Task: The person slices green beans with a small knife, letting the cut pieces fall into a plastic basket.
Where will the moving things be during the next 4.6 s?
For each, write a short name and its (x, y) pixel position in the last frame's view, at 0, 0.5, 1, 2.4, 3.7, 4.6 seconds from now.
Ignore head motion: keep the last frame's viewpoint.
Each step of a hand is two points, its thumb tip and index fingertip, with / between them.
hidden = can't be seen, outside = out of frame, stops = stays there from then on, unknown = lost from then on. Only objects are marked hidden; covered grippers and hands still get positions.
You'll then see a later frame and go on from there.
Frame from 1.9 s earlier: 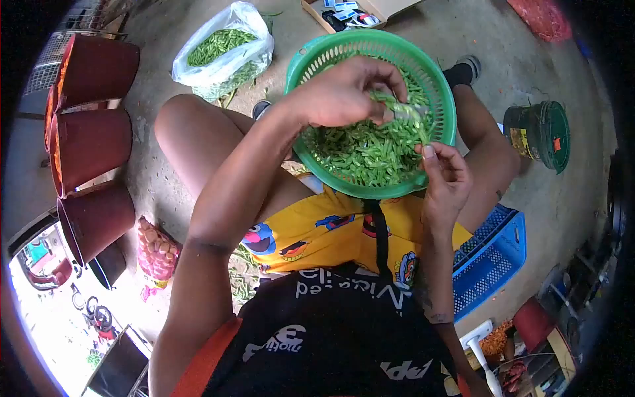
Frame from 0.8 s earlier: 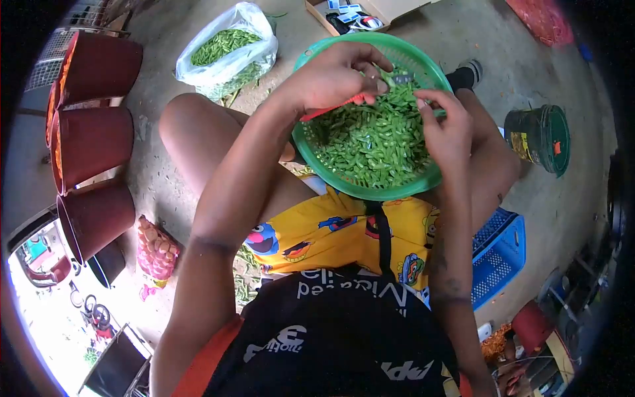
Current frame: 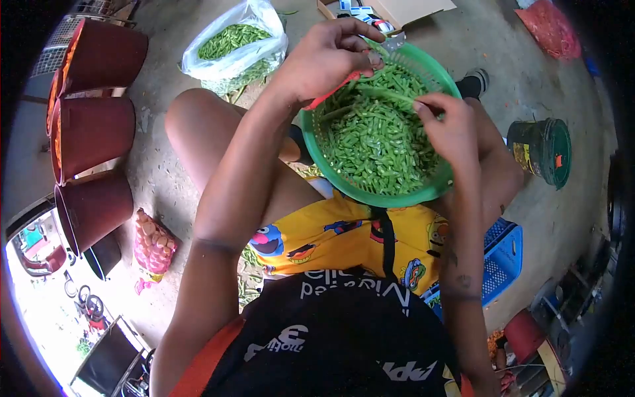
small knife with red handle: (361, 69) (428, 125) (429, 141) (414, 121) (409, 115) (384, 110)
green bean: (391, 97) (436, 137) (436, 147) (436, 146) (433, 143) hidden
left hand: (375, 63)/(382, 43) (415, 132)/(426, 116) (414, 145)/(430, 128) (406, 132)/(420, 118) (402, 132)/(417, 117) (371, 103)/(399, 81)
right hand: (418, 110)/(419, 102) (454, 165)/(447, 161) (454, 174)/(447, 171) (449, 168)/(444, 161) (438, 162)/(436, 155) (435, 147)/(440, 136)

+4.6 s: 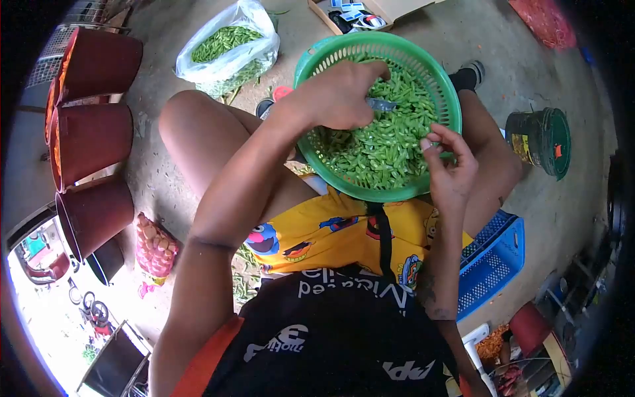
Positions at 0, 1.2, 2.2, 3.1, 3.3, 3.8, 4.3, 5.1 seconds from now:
small knife with red handle: (373, 103) (394, 100) (406, 133) (420, 145) (407, 119) (422, 139) (423, 144) (422, 146)
green bean: hidden (406, 108) (416, 132) (416, 135) (416, 130) (419, 136) stops
left hand: (359, 97)/(387, 73) (387, 106)/(404, 88) (396, 138)/(414, 120) (399, 146)/(420, 133) (390, 126)/(410, 112) (401, 142)/(422, 131) (403, 148)/(425, 129) (405, 150)/(424, 136)
right hand: (428, 139)/(432, 127) (414, 125)/(408, 117) (431, 157)/(427, 148) (430, 151)/(429, 141) stops

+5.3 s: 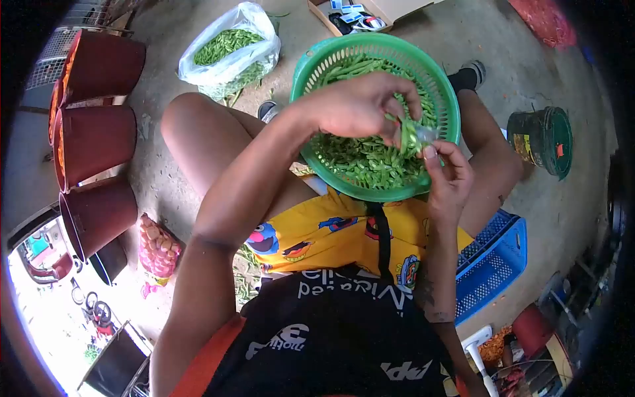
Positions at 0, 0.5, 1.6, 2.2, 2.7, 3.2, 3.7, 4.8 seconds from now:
small knife with red handle: (411, 130) (361, 86) (390, 89) (396, 100) (401, 110) (407, 121) (412, 144) (407, 136)
green bean: hidden hidden (422, 109) (425, 134) (425, 138) (425, 139) (422, 140) (418, 139)
left hand: (394, 136)/(416, 121) (350, 89)/(368, 66) (382, 92)/(391, 72) (388, 109)/(398, 97) (393, 119)/(405, 104) (395, 129)/(413, 112) (402, 149)/(421, 134) (399, 145)/(418, 130)
right hand: (425, 153)/(426, 143) (429, 129)/(433, 124) (444, 134)/(441, 129) (441, 168)/(439, 158) (439, 170)/(439, 158) (439, 167)/(439, 155) (433, 164)/(432, 151) (427, 161)/(424, 153)

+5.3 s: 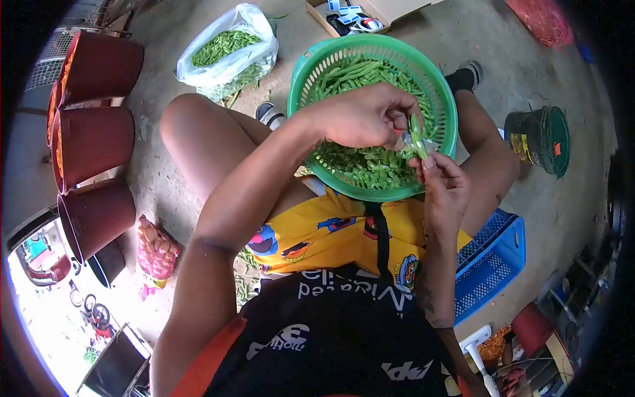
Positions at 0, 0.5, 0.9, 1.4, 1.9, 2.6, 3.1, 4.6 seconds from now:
small knife with red handle: (405, 140) (395, 119) (400, 126) (380, 113) (366, 82) (364, 55) (384, 81) (404, 127)
green bean: hidden hidden hidden hidden hidden hidden (413, 100) (416, 139)
left hand: (397, 148)/(416, 134) (389, 128)/(408, 117) (392, 140)/(410, 127) (369, 116)/(386, 99) (360, 91)/(365, 76) (360, 62)/(364, 51) (378, 87)/(383, 72) (398, 132)/(413, 119)
right hand: (425, 160)/(422, 150) (422, 164)/(421, 153) (423, 161)/(422, 151) (424, 155)/(427, 146) (399, 77)/(398, 64) (373, 82)/(372, 76) (428, 119)/(430, 114) (425, 152)/(428, 142)

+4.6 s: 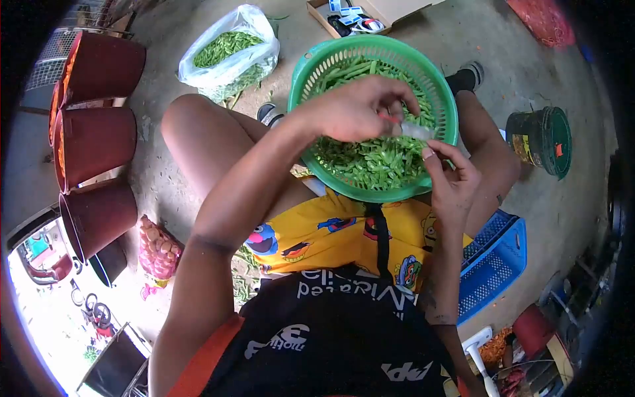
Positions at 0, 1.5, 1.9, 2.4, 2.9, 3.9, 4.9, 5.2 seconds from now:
small knife with red handle: (403, 127) (399, 122) (397, 119) (343, 59) (344, 61) (404, 133) (399, 117) (407, 142)
left hand: (397, 132)/(412, 119) (393, 128)/(407, 117) (388, 125)/(404, 112) (337, 59)/(345, 46) (338, 63)/(345, 47) (395, 139)/(409, 129) (390, 125)/(404, 116) (400, 146)/(415, 137)
right hand: (425, 152)/(428, 142) (423, 155)/(423, 152) (418, 159)/(421, 152) (393, 79)/(388, 68) (399, 74)/(390, 70) (422, 162)/(415, 153) (430, 164)/(425, 155) (429, 160)/(423, 150)

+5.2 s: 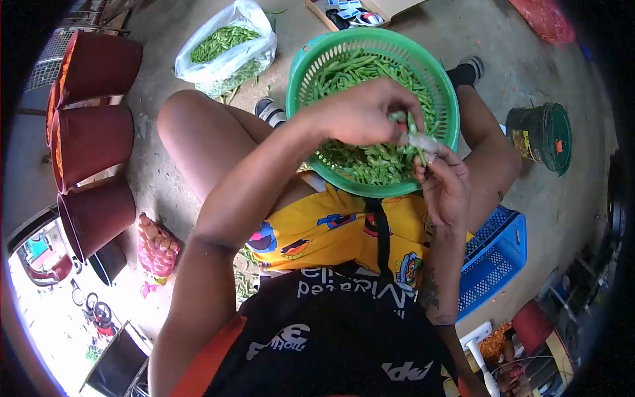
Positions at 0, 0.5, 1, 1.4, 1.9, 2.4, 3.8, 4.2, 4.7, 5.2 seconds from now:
small knife with red handle: (409, 137) (406, 133) (397, 112) (404, 119) (397, 107) (372, 75) (388, 87) (394, 93) (399, 113) (387, 90)
green bean: hidden hidden hidden hidden hidden hidden (401, 97) (406, 115) (410, 126) (420, 128)
left hand: (402, 141)/(417, 132) (397, 139)/(412, 129) (391, 120)/(401, 110) (392, 133)/(408, 122) (390, 117)/(405, 103) (374, 78)/(386, 60) (383, 95)/(400, 79) (387, 100)/(405, 88) (394, 122)/(408, 109) (383, 98)/(397, 83)
right hand: (431, 156)/(425, 146) (424, 155)/(415, 152) (427, 160)/(418, 156) (428, 160)/(420, 156) (428, 155)/(421, 150) (418, 108)/(420, 103) (407, 104)/(414, 92) (415, 144)/(411, 133) (415, 155)/(417, 146) (422, 164)/(422, 152)

